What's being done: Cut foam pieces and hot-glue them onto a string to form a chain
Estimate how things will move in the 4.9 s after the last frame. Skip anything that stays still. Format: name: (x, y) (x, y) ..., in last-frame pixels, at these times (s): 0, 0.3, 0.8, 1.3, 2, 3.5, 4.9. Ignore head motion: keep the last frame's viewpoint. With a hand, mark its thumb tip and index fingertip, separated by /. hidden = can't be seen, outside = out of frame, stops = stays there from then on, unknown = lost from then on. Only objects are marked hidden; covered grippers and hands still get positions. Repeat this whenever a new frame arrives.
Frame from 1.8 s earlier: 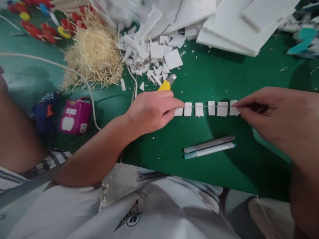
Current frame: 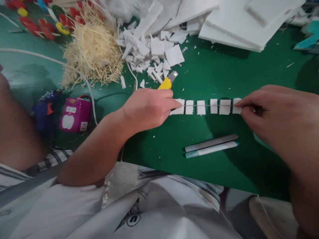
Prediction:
thin grey string: (208, 106) (208, 106) (211, 121) (207, 129) (183, 131) (204, 129) (222, 122)
yellow utility knife: (166, 84) (166, 84) (166, 84) (166, 84) (162, 90) (181, 74) (198, 116)
left hand: (168, 104)/(174, 108) (167, 104)/(175, 107) (181, 111)/(182, 118) (195, 131)/(199, 137) (165, 95)/(157, 96) (179, 99)/(188, 85) (191, 130)/(185, 127)
right hand: (246, 106)/(241, 111) (247, 106)/(243, 111) (240, 121)/(250, 126) (231, 123)/(216, 118) (201, 140)/(209, 145) (220, 116)/(225, 124) (246, 106)/(244, 90)

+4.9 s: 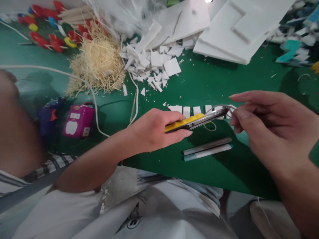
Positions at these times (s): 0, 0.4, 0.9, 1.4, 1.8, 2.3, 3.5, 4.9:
yellow utility knife: (193, 121) (190, 123) (188, 124) (186, 121) (186, 123) (188, 120) (190, 118) (169, 89)
left hand: (188, 134)/(183, 131) (183, 135)/(178, 134) (181, 133)/(177, 131) (179, 130)/(176, 128) (177, 131)/(176, 129) (180, 130)/(175, 127) (179, 128)/(178, 128) (171, 100)/(162, 111)
right hand: (235, 112)/(231, 100) (235, 108)/(232, 96) (234, 111)/(230, 99) (233, 110)/(229, 99) (234, 109)/(230, 99) (227, 113)/(219, 103) (214, 114)/(217, 118) (216, 115)/(222, 124)

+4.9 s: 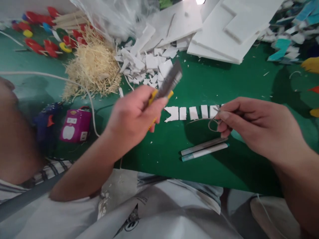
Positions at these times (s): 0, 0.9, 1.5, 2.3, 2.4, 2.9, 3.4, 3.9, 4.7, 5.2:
thin grey string: (211, 122) (205, 134) (211, 142) (192, 150) (191, 151) (191, 153) (192, 133) (188, 115) (192, 108) (193, 111)
yellow utility knife: (163, 92) (138, 97) stops
left hand: (166, 101)/(157, 113) (197, 136)/(197, 116) (166, 166)/(153, 172) (206, 138)/(207, 121) (211, 135)/(213, 121) (206, 144)/(199, 137) (201, 135)/(187, 128) (180, 109)/(180, 100) (175, 109)/(172, 112) (173, 112)/(170, 114)
right hand: (211, 115)/(217, 123) (232, 126)/(225, 133) (287, 105)/(269, 113) (225, 119)/(218, 127) (224, 120)/(217, 126) (206, 133)/(201, 140) (218, 117)/(213, 123) (250, 91)/(246, 100) (232, 105)/(237, 105) (226, 111)/(233, 114)

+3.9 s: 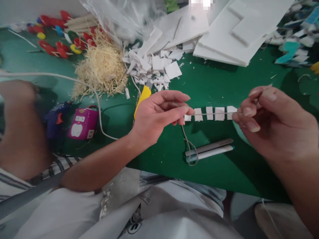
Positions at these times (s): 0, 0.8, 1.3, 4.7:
thin grey string: (194, 116) (196, 109) (197, 112) (201, 115)
left hand: (186, 110)/(186, 101) (180, 110)/(177, 112) (178, 113)/(175, 115) (190, 120)/(194, 111)
right hand: (257, 93)/(253, 102) (237, 107)/(243, 107) (231, 112)/(238, 115) unknown

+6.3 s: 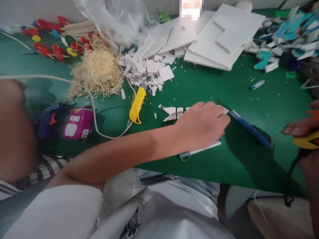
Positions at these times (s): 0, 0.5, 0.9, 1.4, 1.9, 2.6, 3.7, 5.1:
thin grey string: (179, 112) (179, 112) (179, 112) (184, 146) (184, 146) (184, 147) (183, 145) (187, 111)
yellow hot glue gun: hidden hidden hidden (281, 120) (280, 113) (275, 113) (267, 126) (270, 122)
blue pen: (251, 129) (265, 135) (247, 118) stops
left hand: (219, 129)/(216, 125) (249, 115)/(242, 125) (218, 113)/(221, 109) (216, 114)/(214, 107) (211, 117)/(210, 103) (215, 111)/(213, 104) (211, 102)/(208, 111) (227, 130)/(233, 120)

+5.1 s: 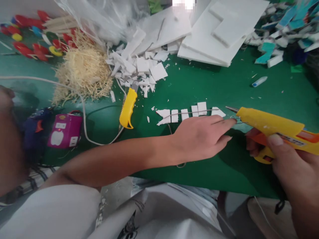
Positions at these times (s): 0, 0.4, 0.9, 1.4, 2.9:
thin grey string: (183, 113) (183, 113) (183, 113) (183, 113) (180, 152)
yellow hot glue gun: (277, 128) (281, 126) (279, 126) (284, 126) (271, 132)
left hand: (227, 135)/(233, 123) (235, 144)/(246, 128) (225, 124)/(233, 115) (226, 134)/(235, 117) (205, 104)/(202, 116)
right hand: (261, 134)/(252, 137) (268, 136)/(255, 138) (263, 134)/(253, 136) (272, 137)/(255, 138) (244, 136)/(254, 137)

